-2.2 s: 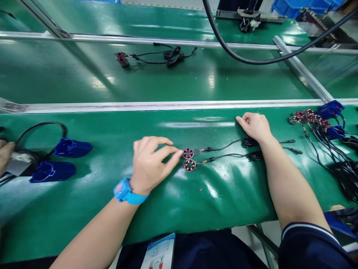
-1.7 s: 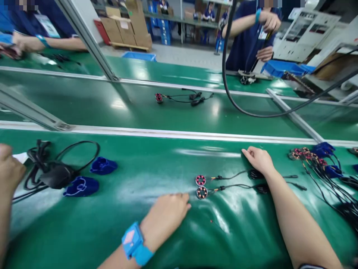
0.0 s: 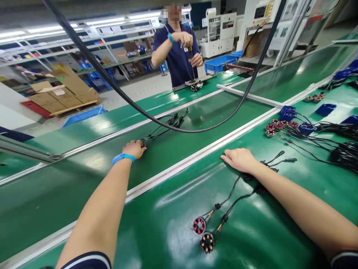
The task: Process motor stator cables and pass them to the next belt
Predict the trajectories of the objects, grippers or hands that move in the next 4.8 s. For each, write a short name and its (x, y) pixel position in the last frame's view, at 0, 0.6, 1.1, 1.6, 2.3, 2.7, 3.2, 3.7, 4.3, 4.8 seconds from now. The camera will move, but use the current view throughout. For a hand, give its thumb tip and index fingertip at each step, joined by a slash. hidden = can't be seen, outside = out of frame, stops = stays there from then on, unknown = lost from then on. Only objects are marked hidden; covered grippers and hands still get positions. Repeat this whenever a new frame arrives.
red stator with black cable: hidden (149, 227) (140, 240) (149, 226) (185, 195) stops
red stator with black cable: hidden (156, 236) (151, 243) (156, 236) (191, 203) (194, 208) (189, 214) (192, 211) (191, 214) (191, 214)
left hand: (146, 148)/(142, 146) (155, 245)/(156, 238) (157, 263)/(153, 243) (157, 244)/(159, 234) (190, 212)/(193, 206) (193, 218)/(193, 211) (193, 218)/(190, 207) (196, 218)/(190, 205) (190, 200)/(186, 188) (188, 200)/(184, 189)
right hand: (222, 156)/(229, 159) (225, 160)/(232, 161) (165, 156)/(153, 161) (199, 145)/(196, 145) (251, 158)/(248, 158) (271, 165)/(259, 165) (191, 198)/(195, 202) (193, 201)/(198, 203) (199, 192)/(191, 186) (192, 194)/(194, 191)

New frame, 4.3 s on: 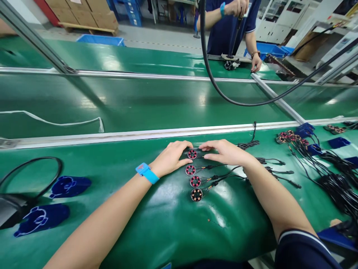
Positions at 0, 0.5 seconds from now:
right hand: (205, 157)/(198, 150) (198, 156)/(198, 155)

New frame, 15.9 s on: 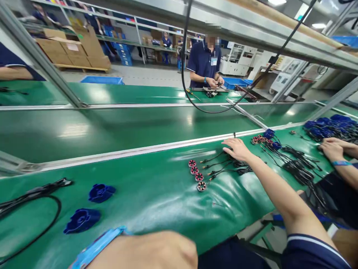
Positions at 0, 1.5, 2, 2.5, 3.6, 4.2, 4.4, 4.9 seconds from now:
copper-wound stator with black cable: (201, 186) (201, 186) (201, 186) (201, 186) (201, 186) (186, 183) (184, 180) (181, 189)
blue plastic housing: (102, 193) (102, 193) hidden hidden (176, 199) (175, 199) (179, 194) (180, 195)
left hand: outside (210, 166)/(215, 157) (130, 179)/(116, 172) (160, 186)/(164, 176) (178, 205)/(181, 191) (184, 216)/(182, 185) (183, 209)/(181, 183) (190, 207)/(186, 179)
right hand: (224, 147)/(222, 144) (266, 178)/(267, 167) unknown

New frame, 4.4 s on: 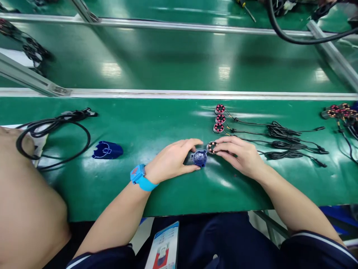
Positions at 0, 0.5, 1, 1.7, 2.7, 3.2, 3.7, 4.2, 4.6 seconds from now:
copper-wound stator with black cable: (212, 147) (206, 158) (206, 157) (204, 156) (204, 158) (202, 154) stops
left hand: (200, 170)/(203, 144) (208, 172)/(210, 142) (207, 170)/(209, 142) (203, 168)/(208, 143) (210, 168)/(207, 157) (208, 165)/(196, 151) (209, 160)/(195, 150) stops
right hand: (220, 154)/(212, 152) (216, 164)/(207, 162) (224, 162)/(220, 151) (204, 174)/(204, 156) (221, 154)/(218, 148) (207, 160)/(203, 157) (206, 159)/(203, 156) (205, 159)/(204, 159) (206, 159)/(206, 161)

